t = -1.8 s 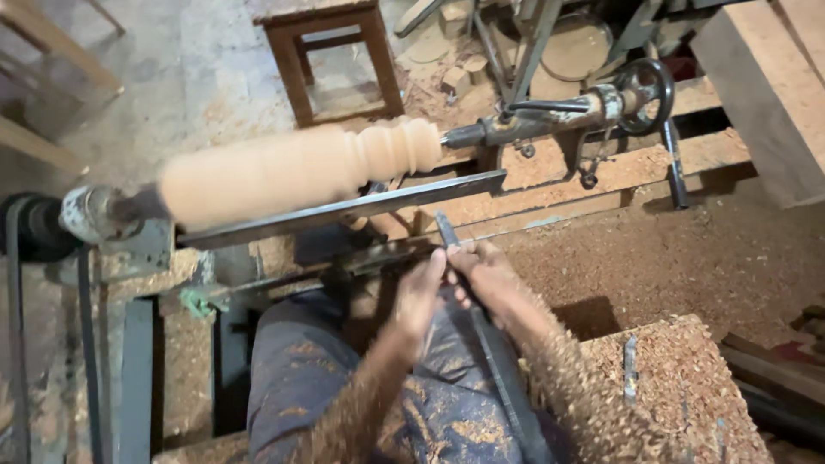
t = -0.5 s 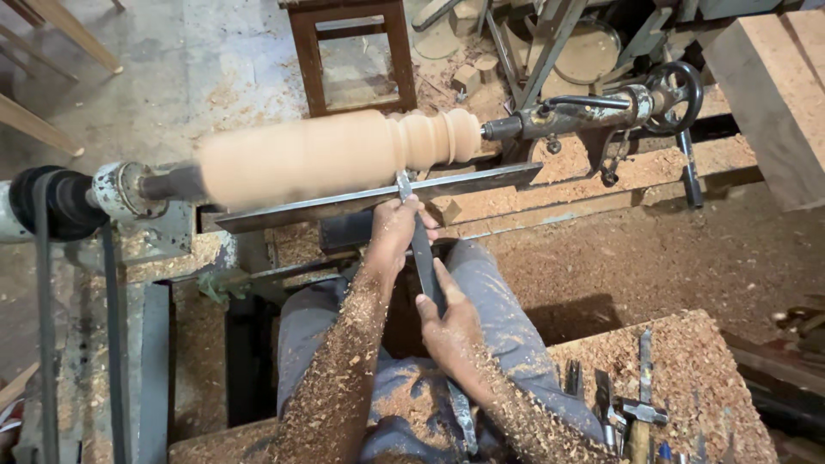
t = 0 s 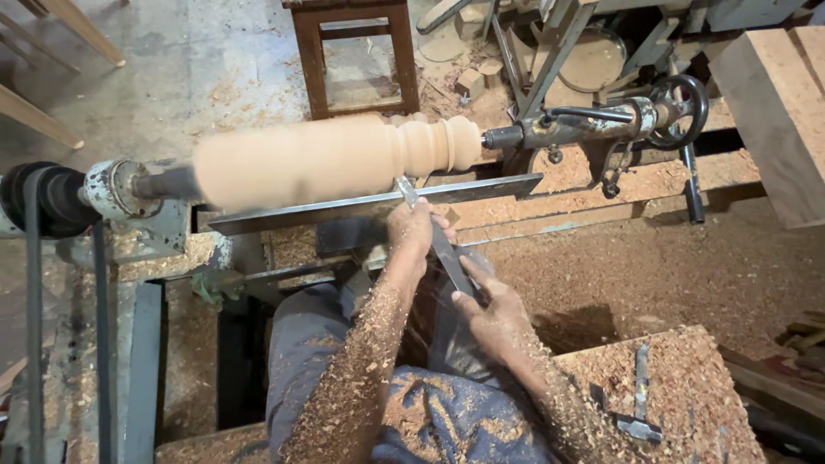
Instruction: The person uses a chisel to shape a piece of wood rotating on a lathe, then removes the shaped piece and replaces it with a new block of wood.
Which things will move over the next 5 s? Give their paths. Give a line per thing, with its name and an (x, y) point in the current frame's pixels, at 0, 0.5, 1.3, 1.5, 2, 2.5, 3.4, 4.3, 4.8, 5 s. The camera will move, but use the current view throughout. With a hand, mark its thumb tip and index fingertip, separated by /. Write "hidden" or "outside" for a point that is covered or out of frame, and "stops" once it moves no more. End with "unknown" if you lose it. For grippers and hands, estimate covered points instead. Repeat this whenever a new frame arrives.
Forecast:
long flat steel chisel: (459, 277) (482, 257) (500, 221) (499, 223) (488, 280) (613, 340) (507, 300) (513, 290) stops
left hand: (422, 198)/(434, 210) (432, 194)/(440, 200) (437, 184)/(458, 195) (438, 186)/(458, 197) (453, 208)/(469, 227) (606, 350)/(591, 346) (514, 292)/(525, 309) (521, 284)/(532, 300) stops
right hand: (457, 296)/(464, 257) (485, 277)/(480, 239) (521, 245)/(510, 215) (516, 248)/(506, 215) (491, 308)/(499, 271) (643, 346)/(624, 329) (488, 177)/(473, 196) (486, 170)/(477, 195) stops

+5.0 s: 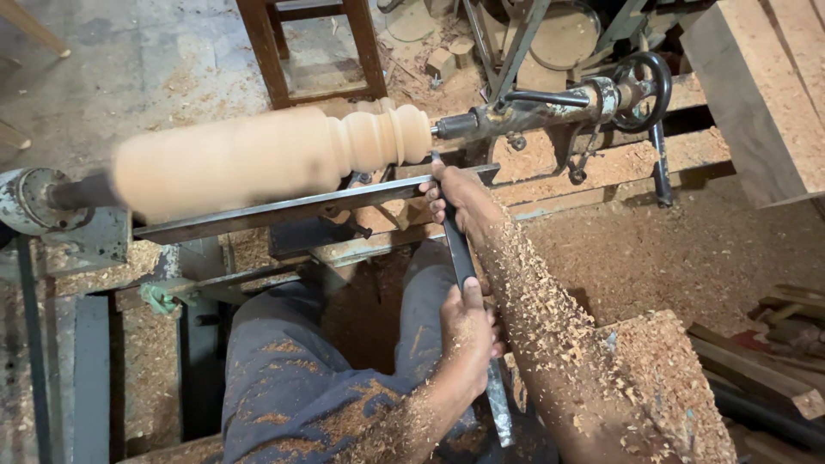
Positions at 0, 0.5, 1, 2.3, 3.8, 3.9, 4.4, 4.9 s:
long flat steel chisel: (468, 286) (431, 322) (385, 314) (374, 315) (483, 299) (485, 300) (391, 321) (410, 316)
left hand: (472, 280)/(485, 296) (437, 332)/(453, 338) (378, 329)/(399, 342) (364, 324)/(383, 339) (498, 301)/(505, 296) (500, 299)/(511, 304) (396, 332)/(406, 348) (420, 324)/(428, 333)
right hand: (434, 161)/(425, 187) (398, 179)/(388, 207) (394, 171)/(379, 194) (397, 176)/(386, 188) (383, 181)/(384, 207) (384, 182)/(384, 210) (390, 175)/(375, 200) (390, 171)/(374, 197)

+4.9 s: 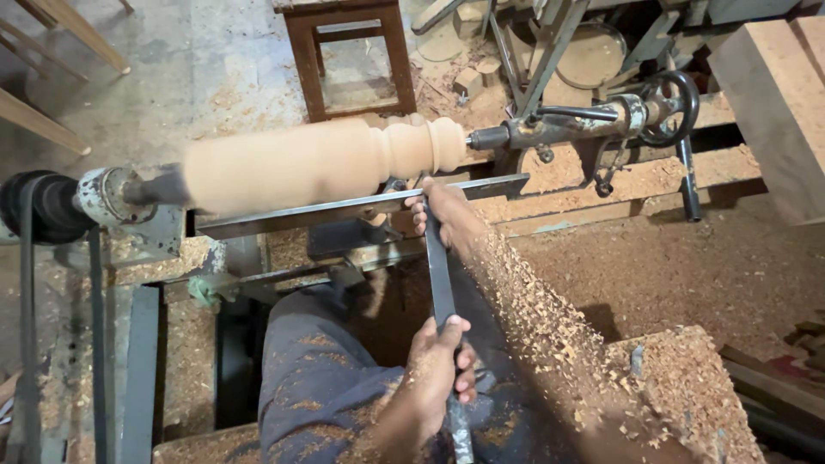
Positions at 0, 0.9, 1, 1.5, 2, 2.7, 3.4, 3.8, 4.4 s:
long flat steel chisel: (445, 313) (565, 326) (589, 393) (620, 436) hidden hidden hidden hidden hidden
reddish sandpaper strip: hidden hidden hidden hidden (584, 162) (500, 142) (486, 131) (474, 137) (457, 142)
left hand: (457, 319)/(465, 328) (552, 366)/(558, 364) (546, 367)/(549, 365) (559, 303)/(556, 308) (538, 310)/(544, 314) (495, 141)/(499, 112) (474, 125)/(477, 107) (457, 130)/(455, 115) (442, 132)/(436, 122)
right hand: (427, 177)/(411, 201) (515, 236)/(515, 261) (571, 290)/(566, 316) (607, 302)/(612, 304) (575, 167)/(581, 175) (487, 157)/(493, 161) (479, 134)/(487, 147) (463, 145)/(470, 161) (448, 148)/(460, 163)

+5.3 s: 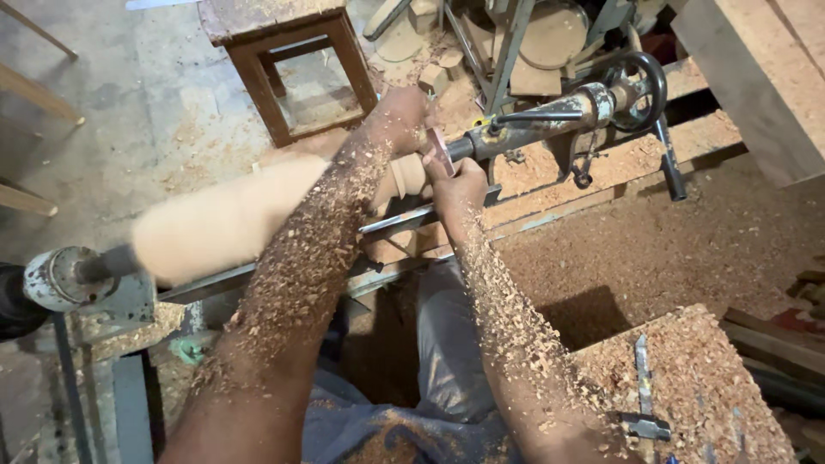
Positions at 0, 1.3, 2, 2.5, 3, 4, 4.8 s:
reddish sandpaper strip: (440, 151) (418, 155) (432, 153) (412, 161) (422, 156) (412, 158) (375, 182)
left hand: (422, 145)/(421, 128) (405, 154)/(402, 136) (413, 152)/(407, 133) (393, 161)/(389, 144) (405, 150)/(405, 132) (404, 158)/(401, 140) (372, 164)/(362, 143)
right hand: (425, 158)/(442, 178) (405, 163)/(426, 178) (419, 161)/(435, 182) (395, 169)/(413, 179) (410, 162)/(426, 185) (401, 163)/(421, 174) (382, 173)/(400, 205)

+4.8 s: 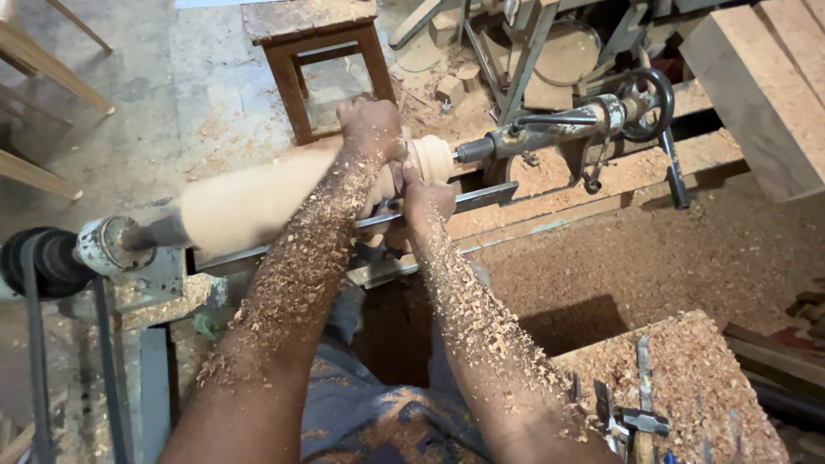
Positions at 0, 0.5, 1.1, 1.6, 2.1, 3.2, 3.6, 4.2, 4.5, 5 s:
reddish sandpaper strip: (398, 170) (401, 173) (398, 176) (401, 163) (380, 171) (407, 158) (387, 164) (383, 169) (404, 161) (390, 166)
left hand: (396, 153)/(389, 133) (396, 147)/(393, 134) (398, 154)/(393, 138) (389, 159)/(386, 137) (372, 143)/(372, 138) (395, 136)/(391, 125) (376, 157)/(377, 147) (373, 162)/(372, 142) (390, 158)/(386, 138) (381, 164)/(378, 149)
right hand: (405, 162)/(420, 194) (406, 164)/(415, 194) (406, 164)/(414, 198) (391, 168)/(408, 187) (368, 178)/(390, 196) (402, 157)/(403, 188) (379, 167)/(398, 189) (374, 174)/(394, 191) (392, 161)/(407, 195) (381, 166)/(401, 187)

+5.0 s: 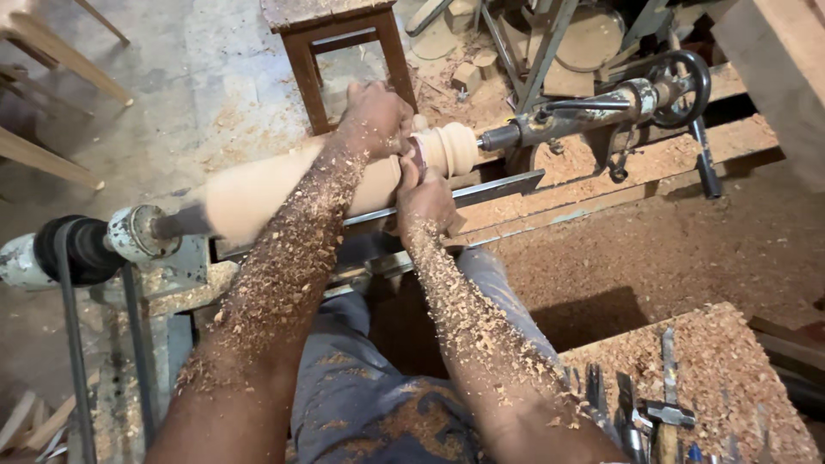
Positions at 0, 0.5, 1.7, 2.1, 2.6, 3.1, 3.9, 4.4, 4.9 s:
turned wooden workpiece: (322, 179) (322, 179) (322, 179) (322, 179) (322, 179) (337, 179) (348, 177) (366, 173) (349, 171)
metal tailstock locking lever: (589, 104) (589, 104) (589, 104) (589, 104) (589, 104) (568, 109) (588, 98) (608, 79) (596, 55)
black tailstock handwheel: (679, 89) (679, 89) (679, 89) (679, 89) (679, 89) (679, 89) (679, 89) (679, 89) (698, 64)
left hand: (405, 155)/(402, 140) (395, 136)/(394, 128) unknown
right hand: (406, 158)/(424, 179) (396, 164)/(412, 184) (361, 280)/(370, 278) (419, 297)/(428, 297) (614, 249)/(618, 251) (605, 52)/(607, 81) (635, 49)/(628, 68) (646, 38)/(637, 34) (683, 1)/(702, 11)

